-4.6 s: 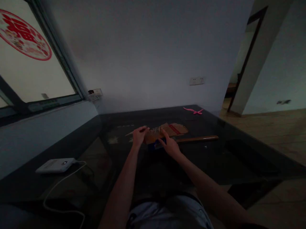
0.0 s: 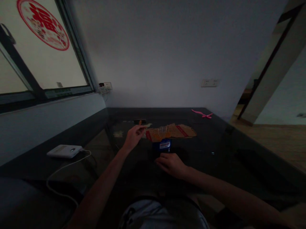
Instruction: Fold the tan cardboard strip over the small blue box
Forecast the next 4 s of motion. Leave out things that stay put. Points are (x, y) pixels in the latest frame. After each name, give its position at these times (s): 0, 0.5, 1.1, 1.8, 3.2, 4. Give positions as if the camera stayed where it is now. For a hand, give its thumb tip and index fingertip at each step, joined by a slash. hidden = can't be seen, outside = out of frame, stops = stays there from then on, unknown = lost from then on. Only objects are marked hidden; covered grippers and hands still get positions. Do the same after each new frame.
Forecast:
left hand: (144, 131)/(146, 129) (162, 132)/(162, 131) (147, 124)/(148, 124) (114, 147)/(116, 146) (114, 144)/(117, 143) (164, 131)/(164, 131)
right hand: (158, 164)/(156, 163) (166, 144)/(162, 135) stops

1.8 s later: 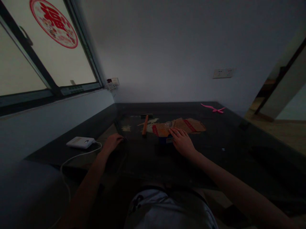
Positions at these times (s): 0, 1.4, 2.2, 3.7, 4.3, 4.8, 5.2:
left hand: (122, 139)/(124, 139) (122, 137)/(125, 136) (171, 126)/(171, 125) (118, 145)/(123, 144) (117, 144)/(122, 142) (161, 125)/(163, 124) (174, 124)/(174, 124)

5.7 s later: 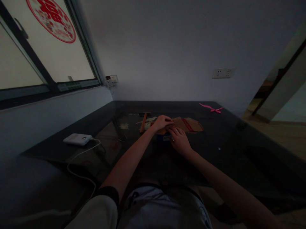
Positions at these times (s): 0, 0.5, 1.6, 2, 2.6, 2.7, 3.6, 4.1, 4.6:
left hand: (173, 123)/(173, 123) (170, 116)/(170, 117) (118, 136)/(122, 135) (117, 136)/(121, 136) (119, 136)/(122, 135) (119, 135)/(122, 134) (176, 134)/(180, 118) (175, 132)/(178, 116) (177, 131)/(179, 116)
right hand: (171, 138)/(167, 130) (171, 137)/(167, 129) (171, 138)/(167, 129) (171, 138)/(167, 129) (171, 138)/(167, 129) (172, 138)/(167, 129) (197, 124)/(191, 122) (195, 121)/(195, 121) (191, 123)/(193, 117)

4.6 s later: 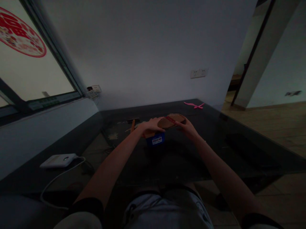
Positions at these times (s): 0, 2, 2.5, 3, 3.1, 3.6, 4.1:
tan cardboard strip with red print: (164, 123) (149, 116) (118, 121) stops
small blue box: (155, 139) (143, 130) (112, 134) stops
left hand: (164, 132)/(165, 118) (146, 128)/(147, 112) (118, 131)/(117, 119) (115, 133)/(117, 121) (114, 132)/(116, 121) stops
right hand: (175, 122)/(177, 116) (174, 133)/(174, 128) (172, 135)/(173, 130) (173, 135)/(172, 131) (172, 135)/(172, 132) (173, 135)/(171, 133) (176, 129)/(174, 129)

